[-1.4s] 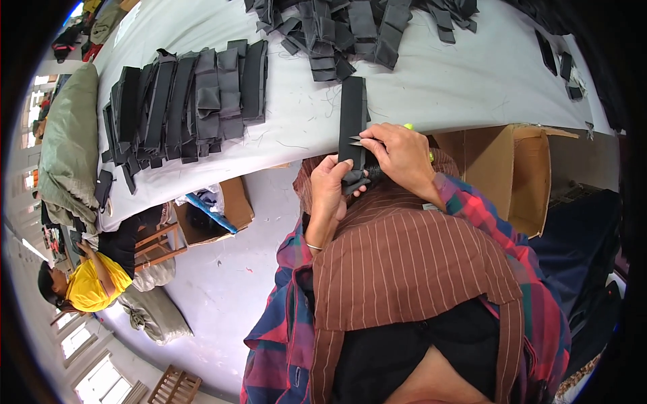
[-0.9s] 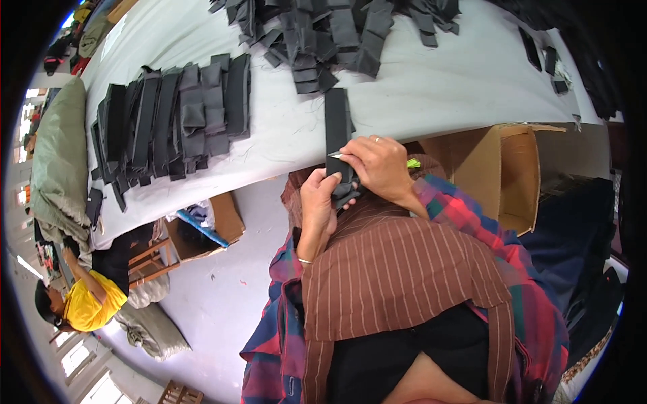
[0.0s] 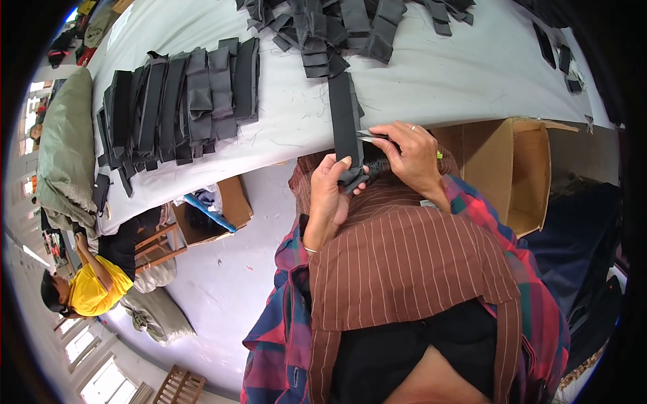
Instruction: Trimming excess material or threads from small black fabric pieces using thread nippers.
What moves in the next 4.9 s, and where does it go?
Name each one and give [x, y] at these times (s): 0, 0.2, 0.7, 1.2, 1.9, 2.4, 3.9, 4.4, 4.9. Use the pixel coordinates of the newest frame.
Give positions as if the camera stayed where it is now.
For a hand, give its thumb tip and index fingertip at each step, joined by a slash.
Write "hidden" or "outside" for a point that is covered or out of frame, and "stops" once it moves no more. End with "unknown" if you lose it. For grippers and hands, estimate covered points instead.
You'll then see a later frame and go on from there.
black fabric strip: [346, 129] [346, 129] [348, 130] [348, 130] [349, 132] [350, 130] [329, 154] [340, 155] [342, 151]
black thread nippers: [377, 136] [379, 137] [375, 155] [362, 157] [370, 153] [370, 150] [401, 109] [372, 149] [356, 149]
left hand: [346, 155]/[347, 158] [348, 158]/[347, 157] [354, 166]/[346, 137] [353, 162]/[346, 140] [351, 162]/[347, 147] [355, 165]/[351, 155] [320, 163]/[320, 148] [331, 165]/[331, 151] [341, 167]/[335, 159]
right hand: [377, 141]/[378, 131] [378, 137]/[378, 129] [374, 162]/[372, 146] [362, 160]/[363, 150] [370, 153]/[358, 139] [374, 150]/[365, 141] [387, 118]/[383, 96] [378, 155]/[379, 144] [364, 155]/[363, 142]

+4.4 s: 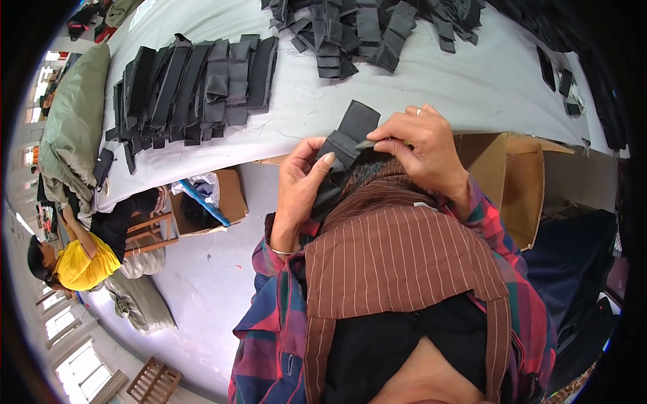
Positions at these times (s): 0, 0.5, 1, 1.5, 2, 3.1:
black fabric strip: [342, 148] [344, 145] [319, 129] [329, 133] [333, 131] [341, 127]
black thread nippers: [372, 143] [357, 142] [401, 113] [364, 138] [363, 146] [385, 154]
left hand: [333, 156]/[334, 144] [342, 160]/[337, 152] [320, 149]/[313, 142] [321, 158]/[316, 155] [325, 164]/[321, 135] [351, 148]/[349, 132]
right hand: [377, 150]/[379, 139] [364, 149]/[364, 136] [392, 118]/[391, 105] [359, 144]/[358, 132] [356, 158]/[353, 141] [387, 158]/[386, 147]

